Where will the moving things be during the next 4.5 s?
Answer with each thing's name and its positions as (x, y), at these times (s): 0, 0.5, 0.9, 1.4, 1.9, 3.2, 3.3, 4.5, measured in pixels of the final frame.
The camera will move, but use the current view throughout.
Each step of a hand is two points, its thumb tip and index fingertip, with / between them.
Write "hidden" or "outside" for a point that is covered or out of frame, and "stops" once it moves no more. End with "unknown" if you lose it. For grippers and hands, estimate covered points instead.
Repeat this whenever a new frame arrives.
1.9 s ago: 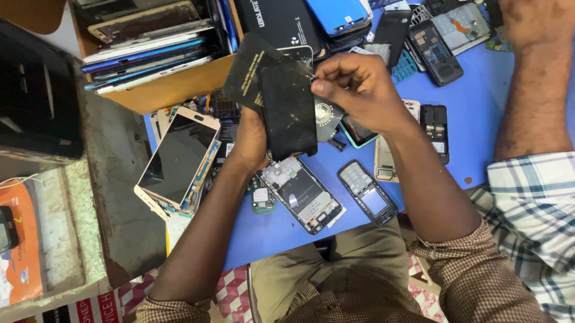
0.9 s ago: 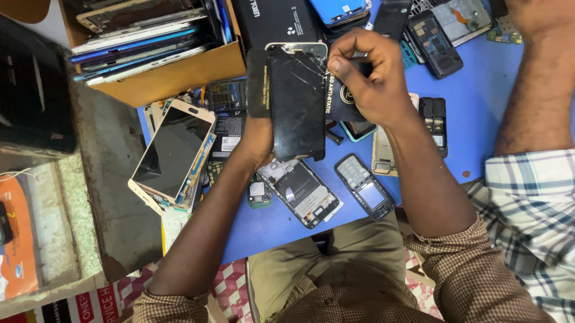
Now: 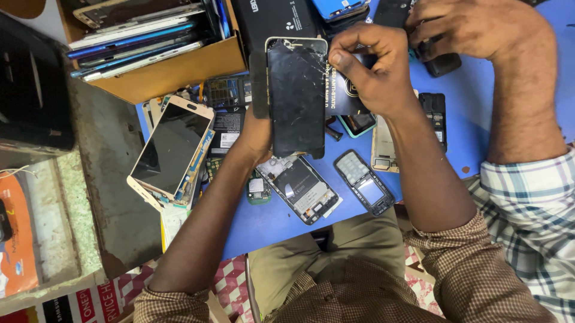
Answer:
cracked black phone screen with white frame: (297, 97) (288, 97) (272, 87) (285, 90) (291, 99) (280, 95) (280, 92) (269, 100)
black plastic card with gold print: (312, 84) (305, 85) (288, 71) (300, 79) (308, 86) (326, 60) (326, 57) (324, 75)
left hand: (276, 83)/(304, 89) (262, 81)/(292, 80) (235, 77)/(290, 68) (253, 86)/(287, 79) (245, 91)/(292, 78) (238, 77)/(282, 66) (238, 75)/(284, 66) (233, 85)/(262, 71)
right hand: (332, 54)/(333, 57) (324, 66)/(323, 48) (308, 83)/(313, 53) (320, 62)/(319, 71) (322, 62)/(326, 75) (337, 42)/(333, 36) (338, 39)/(333, 36) (315, 49)/(317, 37)

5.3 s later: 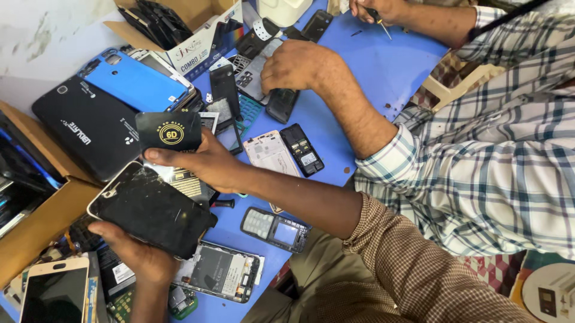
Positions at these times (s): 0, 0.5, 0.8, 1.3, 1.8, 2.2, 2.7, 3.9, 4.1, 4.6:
cracked black phone screen with white frame: (151, 210) (155, 213) (161, 218) (187, 194) (195, 190) (212, 204) (183, 200) (191, 199) (179, 193) (141, 184)
black plastic card with gold print: (178, 163) (172, 164) (178, 162) (205, 134) (207, 126) (229, 94) (219, 92) (190, 140) (197, 140) (223, 163)
left hand: (89, 228)/(133, 186) (109, 238)/(118, 198) (109, 245)/(119, 210) (133, 217)/(172, 181) (142, 211)/(204, 171) (181, 214)/(231, 184) (130, 215)/(182, 178) (158, 210)/(191, 178) (142, 212)/(172, 171) (106, 218)/(131, 168)
right hand: (151, 158)/(147, 149) (153, 155)/(147, 148) (158, 146)/(151, 148) (189, 109)/(182, 113) (195, 96)/(188, 106) (218, 74)/(209, 86) (223, 92)/(215, 67) (202, 137)/(188, 126) (196, 139)/(184, 114) (231, 148)/(225, 141)

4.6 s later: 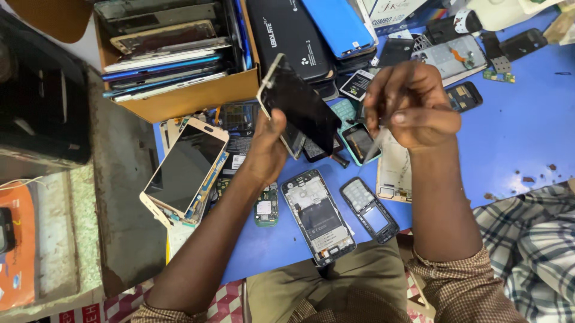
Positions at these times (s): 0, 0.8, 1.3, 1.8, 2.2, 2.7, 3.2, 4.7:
cracked black phone screen with white frame: (299, 103) (287, 129) (292, 131) (292, 130) (293, 133) (300, 135) (306, 140) (320, 143)
black plastic card with gold print: (382, 124) (365, 126) (370, 124) (368, 127) (370, 130) (373, 131) (370, 139) (356, 127)
left hand: (272, 113)/(292, 87) (238, 105)/(315, 115) (249, 114)/(316, 112) (250, 114)/(316, 119) (246, 107)/(319, 121) (262, 122)/(322, 124) (258, 121)/(327, 131) (266, 124)/(330, 123)
right hand: (401, 115)/(398, 105) (355, 109)/(350, 93) (356, 110)/(356, 100) (356, 111)/(364, 107) (358, 113)/(358, 111) (359, 116)/(361, 114) (346, 107)/(347, 108) (344, 97)/(343, 99)

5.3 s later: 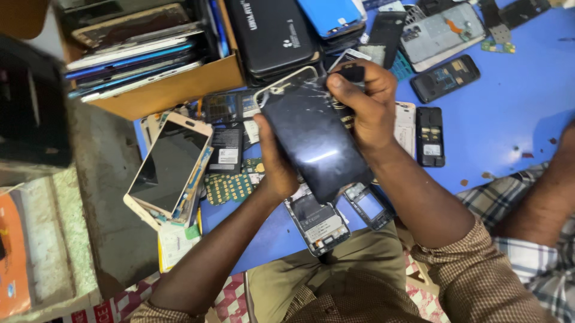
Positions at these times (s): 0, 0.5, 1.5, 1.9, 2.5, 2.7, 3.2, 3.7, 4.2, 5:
cracked black phone screen with white frame: (311, 135) (266, 127) (278, 117) (279, 131) (290, 130) (289, 131) (289, 132) (241, 116) (228, 113) (250, 135)
black plastic card with gold print: (346, 114) (320, 129) (318, 115) (320, 122) (314, 115) (313, 115) (312, 117) (278, 102) (278, 98) (290, 110)
dark keypad phone front housing: (365, 199) (365, 199) (365, 199) (365, 199) (365, 199) (365, 199) (365, 199) (365, 199) (365, 199) (328, 211)
left hand: (252, 117)/(308, 107) (225, 119)/(259, 91) (241, 112)/(272, 95) (235, 91)/(283, 90) (239, 102)/(276, 95) (237, 101)/(279, 96) (235, 102)/(271, 88) (176, 107)/(211, 83) (157, 115)/(191, 87) (184, 115)/(224, 96)
right hand: (330, 78)/(326, 81) (296, 92)/(292, 83) (301, 79)/(299, 72) (293, 87)/(296, 91) (293, 84)/(293, 85) (294, 83)/(294, 84) (295, 81)/(295, 84) (297, 82)/(309, 54) (314, 268)/(314, 219) (315, 203)/(310, 175)

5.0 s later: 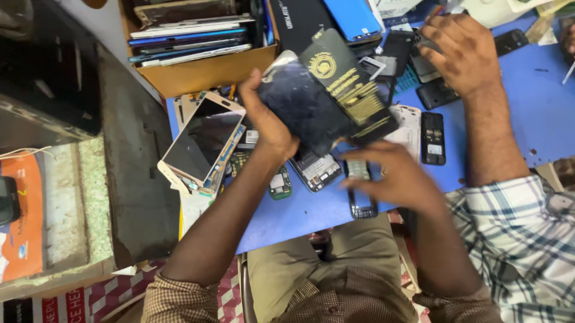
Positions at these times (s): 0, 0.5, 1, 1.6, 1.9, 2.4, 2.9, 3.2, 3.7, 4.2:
cracked black phone screen with white frame: (304, 104) (317, 106) (327, 108) (332, 107) (333, 109) (355, 148) (319, 111) (311, 102) (312, 108) (310, 106)
black plastic card with gold print: (347, 87) (356, 95) (356, 89) (360, 85) (359, 86) (383, 64) (388, 57) (382, 36) (341, 42) (412, 20)
left hand: (254, 71)/(289, 65) (273, 75)/(310, 71) (280, 75)/(314, 74) (282, 73)/(320, 72) (282, 74)/(321, 73) (314, 96)/(361, 103) (271, 68)/(327, 78) (257, 63)/(321, 70) (259, 63)/(329, 77) (255, 63)/(329, 80)
right hand: (348, 179)/(348, 153) (324, 65)/(328, 65) (334, 62)/(335, 63) (340, 58)/(342, 60) (341, 59)/(341, 59) (397, 9)/(395, 26) outside (396, 22)/outside (369, 61)/(385, 30) (387, 51)/(389, 13)

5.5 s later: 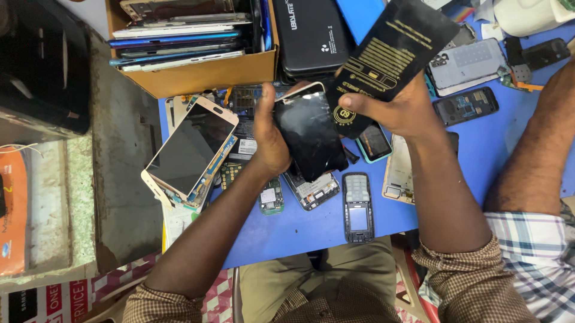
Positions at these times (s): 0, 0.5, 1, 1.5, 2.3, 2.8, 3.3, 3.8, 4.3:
cracked black phone screen with white frame: (310, 131) (318, 137) (319, 136) (323, 138) (318, 130) (318, 132) (320, 134) (326, 138) (332, 141)
black plastic card with gold print: (391, 63) (388, 65) (393, 57) (392, 60) (378, 74) (377, 81) (382, 81) (402, 65) (416, 58)
left hand: (262, 82)/(323, 84) (273, 88)/(316, 90) (281, 94)/(320, 97) (286, 95)/(323, 99) (279, 90)/(318, 89) (277, 91)/(317, 84) (282, 97)/(314, 89) (282, 99)/(321, 89) (283, 100)/(330, 92)
right hand: (348, 103)/(358, 73) (335, 92)/(355, 64) (335, 90)/(350, 68) (338, 87)/(353, 65) (335, 87)/(342, 82) (333, 85)/(342, 78) (338, 87)/(360, 70) (348, 80)/(377, 65) (359, 67)/(404, 47)

